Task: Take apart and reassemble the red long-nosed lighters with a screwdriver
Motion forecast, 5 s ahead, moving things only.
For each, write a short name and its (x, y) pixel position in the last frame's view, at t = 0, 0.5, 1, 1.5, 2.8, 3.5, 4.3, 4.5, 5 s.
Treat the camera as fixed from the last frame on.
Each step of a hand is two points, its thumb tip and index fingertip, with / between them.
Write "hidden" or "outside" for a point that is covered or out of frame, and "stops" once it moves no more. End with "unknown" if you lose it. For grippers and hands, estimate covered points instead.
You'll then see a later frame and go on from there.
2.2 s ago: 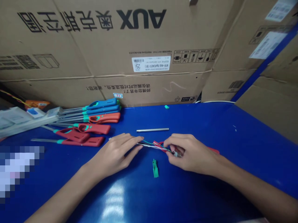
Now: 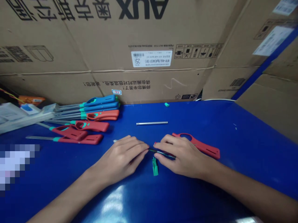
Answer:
silver metal nozzle tube: (152, 123) (152, 123) (152, 123) (147, 125) (122, 117) (120, 117) (131, 122) (137, 125) (144, 130)
igniter wire and hose assembly: (152, 150) (152, 149) (153, 136) (161, 120) (155, 127) (154, 128) (159, 133) (161, 135) (165, 139)
small screwdriver with translucent handle: (168, 155) (171, 154) (178, 143) (189, 128) (190, 133) (186, 136) (184, 138) (184, 138) (182, 141)
left hand: (146, 152)/(150, 150) (145, 151)/(151, 147) (138, 140)/(143, 132) (137, 129)/(135, 126) (100, 111)/(102, 108) (100, 109)/(100, 104) (113, 109)/(110, 112) (119, 113)/(115, 115) (127, 122)/(123, 120)
right hand: (157, 154)/(153, 150) (161, 151)/(156, 152) (167, 140)/(166, 146) (177, 127)/(174, 134) (176, 133)/(175, 140) (172, 136)/(173, 144) (170, 138)/(169, 146) (170, 139)/(170, 147) (168, 142)/(168, 149)

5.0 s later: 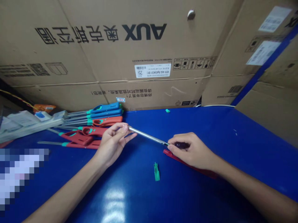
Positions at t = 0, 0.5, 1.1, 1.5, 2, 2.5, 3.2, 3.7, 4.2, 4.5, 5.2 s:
small screwdriver with translucent handle: (183, 146) (181, 147) stops
right hand: (169, 146)/(169, 153) (167, 149)/(165, 153) (168, 152)/(163, 150) (168, 152)/(165, 154) (167, 150)/(163, 152) (169, 149)/(167, 156) (168, 148)/(166, 154) (165, 148)/(164, 155) (166, 147)/(164, 153) (165, 151)/(163, 155) (166, 149)/(164, 155)

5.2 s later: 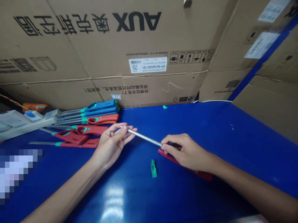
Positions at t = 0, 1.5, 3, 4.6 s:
silver metal nozzle tube: (143, 137) (138, 135) (116, 154) (122, 157)
igniter wire and hose assembly: hidden (163, 144) (156, 157) (145, 162)
small screwdriver with translucent handle: (176, 146) (175, 145) (174, 157) (266, 139)
clear plastic fuel tank: hidden (190, 167) hidden (260, 147)
left hand: (130, 128)/(126, 126) (128, 126)/(119, 126) (152, 159)/(157, 159) (129, 163)/(137, 150)
right hand: (162, 146)/(161, 153) (162, 149)/(163, 152) (159, 160)/(156, 162) (248, 140)/(255, 143)

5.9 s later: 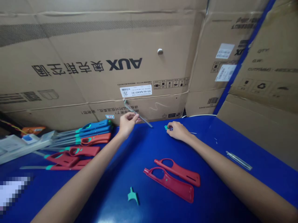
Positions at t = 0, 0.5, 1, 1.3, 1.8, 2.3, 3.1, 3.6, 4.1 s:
silver metal nozzle tube: (141, 118) (142, 124) stops
igniter wire and hose assembly: (128, 105) (123, 128) stops
small screwdriver with translucent handle: (179, 130) (181, 132) (183, 139) (186, 145) (190, 158) (172, 159) stops
red lighter shell half with slot: (179, 171) (179, 171) (179, 171) (179, 171) (177, 164) (160, 167) (153, 162) stops
red lighter shell half: (171, 183) (171, 183) (171, 183) (171, 183) (171, 183) (171, 183) (153, 166) stops
small green plastic collar: (166, 128) (165, 126) (159, 120) stops
left hand: (139, 114)/(138, 113) (144, 127)/(144, 125) unknown
right hand: (166, 130)/(167, 127) (165, 130)/(166, 126) (160, 123)/(161, 120) (164, 130)/(166, 129) (185, 173)/(180, 164) (169, 176)/(167, 168) (162, 169)/(159, 162) (160, 168)/(156, 161) (160, 168)/(157, 161)

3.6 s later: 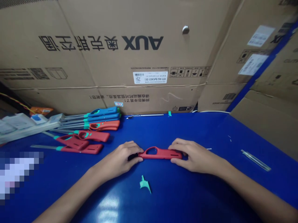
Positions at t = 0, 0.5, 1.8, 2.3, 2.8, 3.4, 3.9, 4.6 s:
small screwdriver with translucent handle: (186, 154) (186, 154) (184, 152) hidden hidden (185, 148) (173, 153) (173, 153)
red lighter shell half with slot: (162, 152) (161, 152) (161, 149) (157, 149) (157, 151) (158, 143) (155, 135) (182, 116)
red lighter shell half: (162, 157) (161, 157) (161, 154) (157, 153) (157, 154) (158, 145) (155, 138) (182, 117)
left hand: (142, 158)/(146, 156) (142, 158)/(146, 156) (142, 154)/(145, 155) (143, 156)/(144, 151) (142, 155)/(141, 155) (141, 151)/(142, 152) (142, 148)/(144, 146) (147, 159)/(152, 148)
right hand: (173, 160)/(167, 152) (172, 159)/(168, 152) (171, 156)/(167, 147) (173, 152)/(168, 149) (172, 156)/(168, 150) (170, 152)/(167, 136) (170, 143)/(170, 129) (185, 126)/(184, 121)

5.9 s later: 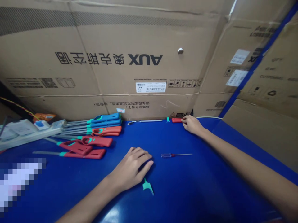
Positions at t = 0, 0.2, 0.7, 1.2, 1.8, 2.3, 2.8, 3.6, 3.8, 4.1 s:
small screwdriver with translucent handle: (173, 155) (173, 155) (173, 155) (173, 155) (173, 155) (173, 155) (173, 155) (173, 155) (174, 156) (171, 143)
green plastic trigger: (147, 185) (147, 185) (147, 185) (147, 185) (149, 160) (193, 116) (202, 120) stops
red long-nosed lighter: (76, 147) (76, 147) (76, 147) (76, 147) (76, 147) (76, 147) (76, 147) (83, 151) (85, 150) (130, 147)
left hand: (151, 162)/(154, 160) (151, 162)/(153, 161) (150, 160)/(152, 160) (149, 203)/(150, 178) (149, 162)/(149, 160) (149, 161)/(152, 149) (145, 156)/(146, 151) (79, 151)/(90, 146) (87, 147)/(94, 148) (138, 157)/(146, 148)

